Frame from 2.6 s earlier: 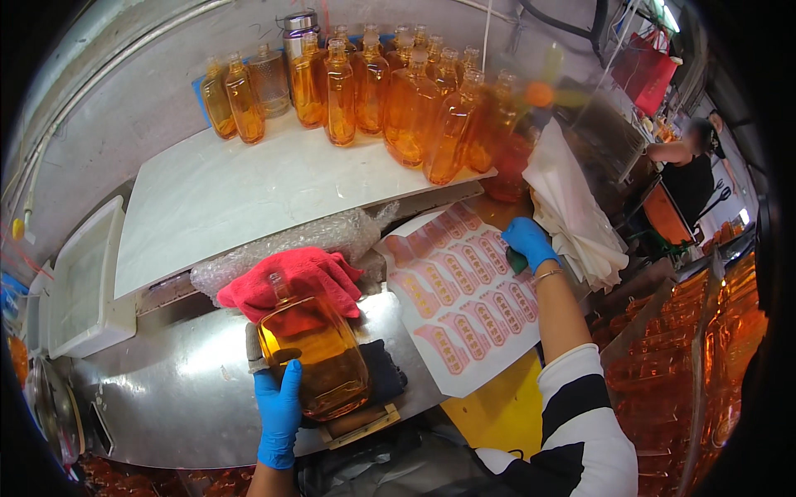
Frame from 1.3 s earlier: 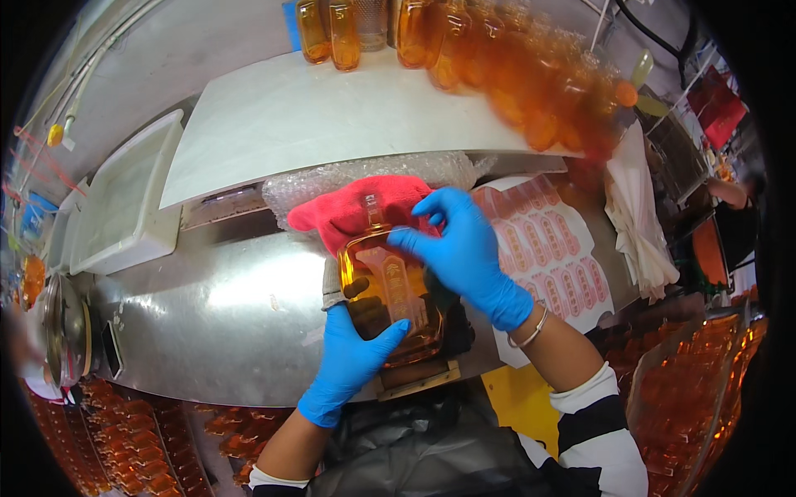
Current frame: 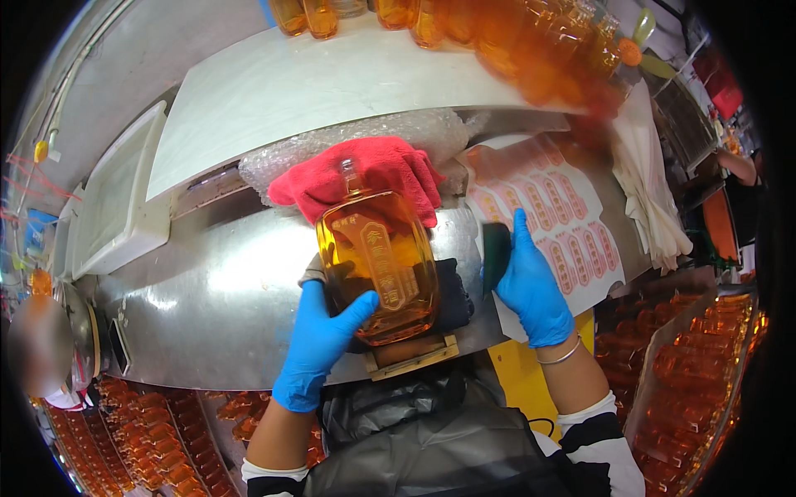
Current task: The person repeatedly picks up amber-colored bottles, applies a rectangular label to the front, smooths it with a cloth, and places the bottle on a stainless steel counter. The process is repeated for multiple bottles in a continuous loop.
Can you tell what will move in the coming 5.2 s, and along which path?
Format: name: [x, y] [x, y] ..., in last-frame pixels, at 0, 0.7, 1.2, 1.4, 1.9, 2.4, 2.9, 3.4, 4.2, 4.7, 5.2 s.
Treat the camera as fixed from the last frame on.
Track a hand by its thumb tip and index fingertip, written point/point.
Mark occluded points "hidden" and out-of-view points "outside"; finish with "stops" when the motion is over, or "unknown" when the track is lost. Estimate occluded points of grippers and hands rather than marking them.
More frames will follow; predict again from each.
amber glass bottle: [377, 263] [378, 269] [374, 262] [362, 290] [155, 492] [244, 487] hidden hidden hidden hidden hidden
amber glass bottle: [320, 15] [320, 15] [320, 15] [320, 15] [320, 15] [320, 15] [320, 15] [320, 15] [311, 68] [370, 263] [365, 270]
dark green squeegee: [495, 253] [361, 173] [444, 345] [419, 330] [354, 288] [460, 189] [541, 112] [363, 4] [394, 41] [573, 250] [541, 175]
left hand: [373, 295]/[330, 247] [391, 306]/[327, 253] [351, 166]/[335, 154] [350, 210]/[327, 186] outside [235, 496]/outside [250, 466]/[254, 467] unknown
right hand: [513, 213]/[488, 224] [351, 178]/[353, 164] [448, 343]/[440, 332] [473, 323]/[463, 324] [345, 286]/[346, 282] [519, 139]/[508, 100] [558, 85]/[525, 79] outside outside [577, 207]/[578, 208] [541, 141]/[548, 140]

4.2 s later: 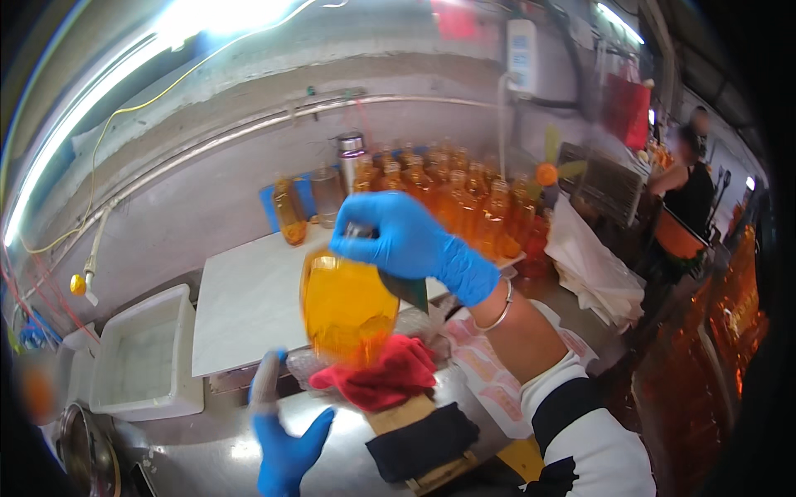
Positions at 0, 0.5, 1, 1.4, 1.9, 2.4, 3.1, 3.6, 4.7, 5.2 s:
amber glass bottle: [350, 298] [397, 421] [394, 426] [395, 428] [399, 428] [408, 419] stops
dark green squeegee: [407, 290] [551, 360] [511, 315] [508, 314] [534, 305] [470, 445] [471, 464] [469, 461] [474, 452] [471, 452]
left hand: [327, 403]/[286, 363] [387, 421]/[352, 395] [387, 426]/[351, 399] [386, 427]/[351, 399] [385, 431]/[355, 411] [419, 441]/[371, 414] [393, 400]/[367, 388] [400, 404]/[370, 388] [384, 401]/[365, 392] [412, 429]/[376, 411]
right hand: [335, 254]/[345, 240] [543, 328]/[546, 328] [504, 289]/[509, 284] [505, 287]/[517, 283] [525, 286]/[531, 284] [426, 431]/[411, 423] [431, 436]/[458, 423] [432, 434]/[458, 423] [439, 420]/[454, 422] [436, 426]/[455, 422]

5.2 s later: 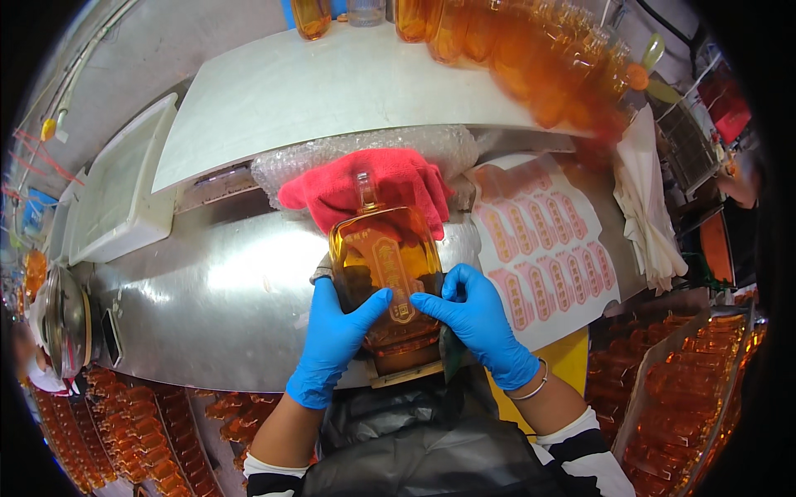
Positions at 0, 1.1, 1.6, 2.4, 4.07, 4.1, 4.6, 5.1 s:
amber glass bottle: [387, 277] [388, 278] [385, 284] [185, 312] [102, 332] stops
amber glass bottle: [449, 29] [449, 29] [449, 29] hidden [364, 270] [364, 270] [369, 272] [382, 266]
dark green squeegee: [451, 350] [447, 266] [432, 290] [409, 326] [575, 236] [575, 235] [589, 225] [495, 318]
pink and gold label: hidden hidden hidden hidden [560, 216] [560, 216] [582, 207] [422, 304]
left hand: [386, 291]/[349, 252] [398, 307]/[348, 256] [355, 307]/[309, 250] [127, 314]/[116, 308] [342, 260]/[335, 245] [339, 260]/[333, 246] [345, 264]/[324, 234] [354, 276]/[331, 238]
right hand: [419, 297]/[445, 299] [457, 245]/[450, 241] [382, 214]/[376, 202] [414, 298]/[407, 303] [564, 208]/[582, 200] [564, 208]/[583, 199] [586, 190]/[595, 196] [423, 284]/[411, 276]

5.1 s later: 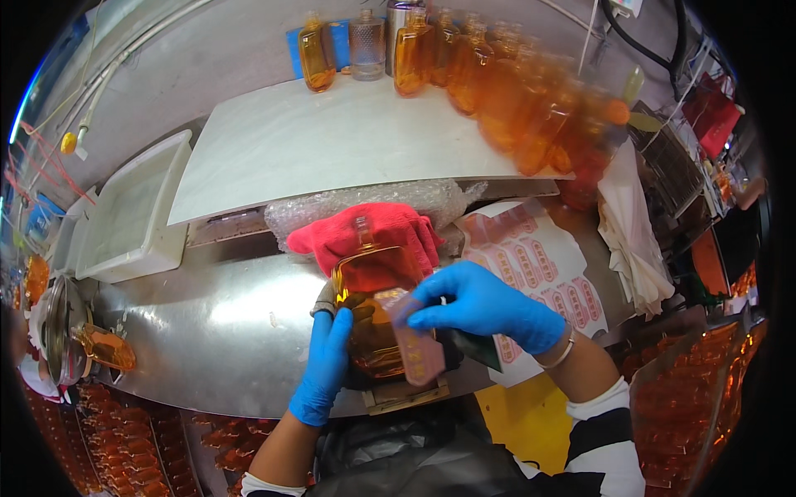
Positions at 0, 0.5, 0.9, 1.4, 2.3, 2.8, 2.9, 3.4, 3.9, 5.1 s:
amber glass bottle: [381, 307] [383, 308] [383, 309] [383, 310] [384, 310] [380, 308] [381, 308] [384, 309] [393, 316] [115, 325]
amber glass bottle: [545, 128] [545, 128] [545, 128] [545, 128] [545, 128] [545, 128] [545, 128] [545, 128] [545, 128] [423, 319]
dark green squeegee: [479, 348] [451, 347] [427, 377] [428, 379] [447, 372] [485, 294] [459, 296] [376, 211] [556, 253] [510, 264]
pink and gold label: [415, 338] [393, 315] [390, 307] [390, 307] [390, 305] [390, 306] [392, 307] [393, 306] hidden hidden
left hand: [356, 314]/[336, 280] [375, 308]/[345, 270] [374, 269]/[349, 259] [380, 279]/[356, 261] [364, 268]/[352, 259] [397, 340]/[347, 293] [397, 342]/[346, 294] [396, 347]/[345, 294] [372, 249]/[358, 237] [97, 274]/[92, 272]
right hand: [416, 320]/[406, 313] [414, 291]/[444, 285] [404, 324]/[438, 329] [406, 327]/[438, 334] [416, 323]/[436, 331] [500, 266]/[478, 275] [472, 273]/[461, 272] [379, 228]/[375, 220] [584, 219]/[563, 228] [429, 274]/[415, 259]

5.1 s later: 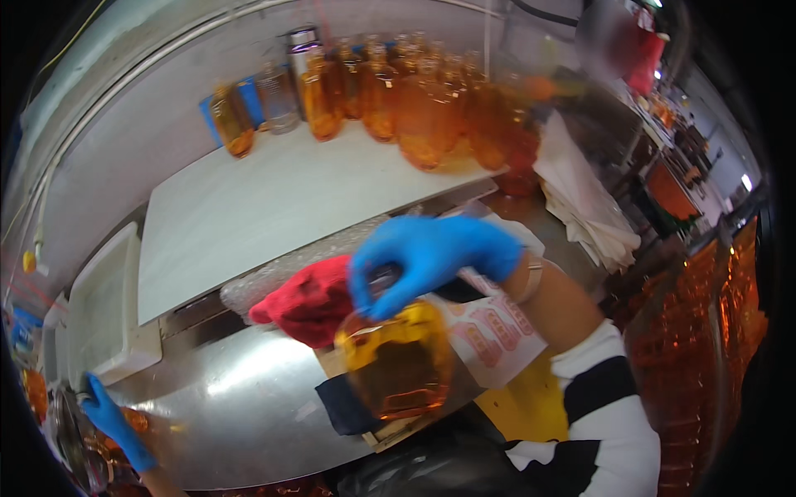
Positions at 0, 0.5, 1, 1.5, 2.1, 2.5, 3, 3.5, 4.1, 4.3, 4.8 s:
amber glass bottle: [396, 357] [356, 357] [351, 360] [360, 353] [364, 355] [365, 355] [363, 354] [365, 352] [362, 355] stops
dark green squeegee: [458, 290] [532, 295] [536, 261] [518, 260] [474, 338] [424, 408] [423, 409] [444, 373] [430, 403] [430, 402] [368, 369]
pink and gold label: [496, 265] [496, 265] [520, 252] [499, 222] [354, 357] [357, 360] [359, 359] [365, 355] [362, 356] [362, 355] [355, 340]
left hand: [93, 378]/[89, 375] [337, 357]/[295, 325] [332, 361]/[294, 329] [344, 355]/[299, 321] [371, 370]/[315, 336] [342, 333]/[322, 316] [344, 330]/[324, 316] [321, 348]/[316, 334] [336, 331]/[317, 316] [336, 331]/[317, 315] [379, 384]/[321, 345]
right hand: [383, 321]/[368, 310] [507, 258]/[496, 245] [516, 243]/[532, 232] [505, 226]/[506, 223] [355, 315]/[373, 283] [387, 371]/[420, 360] [388, 369]/[419, 358] [414, 334]/[415, 345] [391, 368]/[418, 357] [392, 363]/[417, 359] [372, 367]/[369, 356]

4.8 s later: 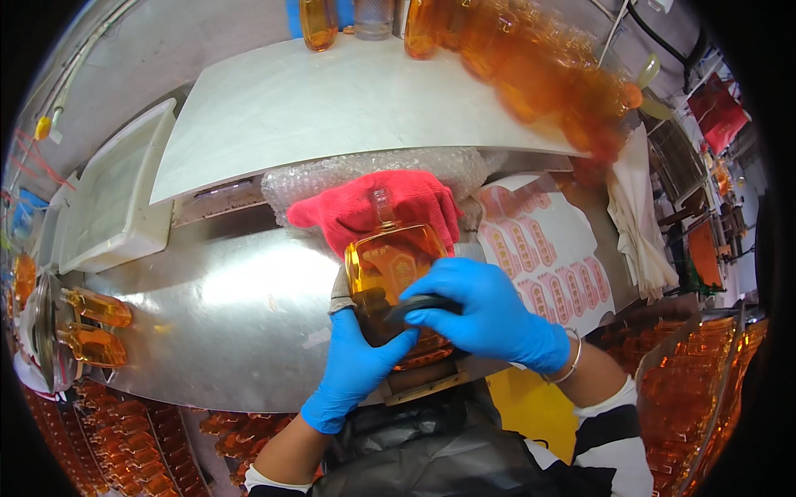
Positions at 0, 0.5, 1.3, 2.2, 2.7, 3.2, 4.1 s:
amber glass bottle: [400, 292] [410, 290] [119, 305] [112, 294] stops
amber glass bottle: [530, 74] [530, 74] [530, 74] [425, 282] [357, 301] [366, 295] [388, 291]
dark green squeegee: [414, 311] [433, 374] [578, 103] [595, 278] [590, 307] [591, 304] [497, 361]
pink and gold label: [403, 273] [415, 291] hidden hidden hidden hidden hidden
pink and gold label: hidden hidden hidden hidden [585, 274] [585, 272] [443, 322]
left hand: [413, 332]/[354, 270] [367, 223]/[359, 183] [79, 289]/[70, 289] [469, 313]/[438, 201] [340, 282]/[329, 260] [358, 271]/[342, 245] [367, 294]/[340, 257]
right hand: [420, 310]/[419, 296] [465, 374]/[445, 374] [562, 38]/[583, 29] [540, 214]/[519, 189] [590, 267]/[600, 269] [586, 269]/[600, 269] [444, 314]/[431, 303]

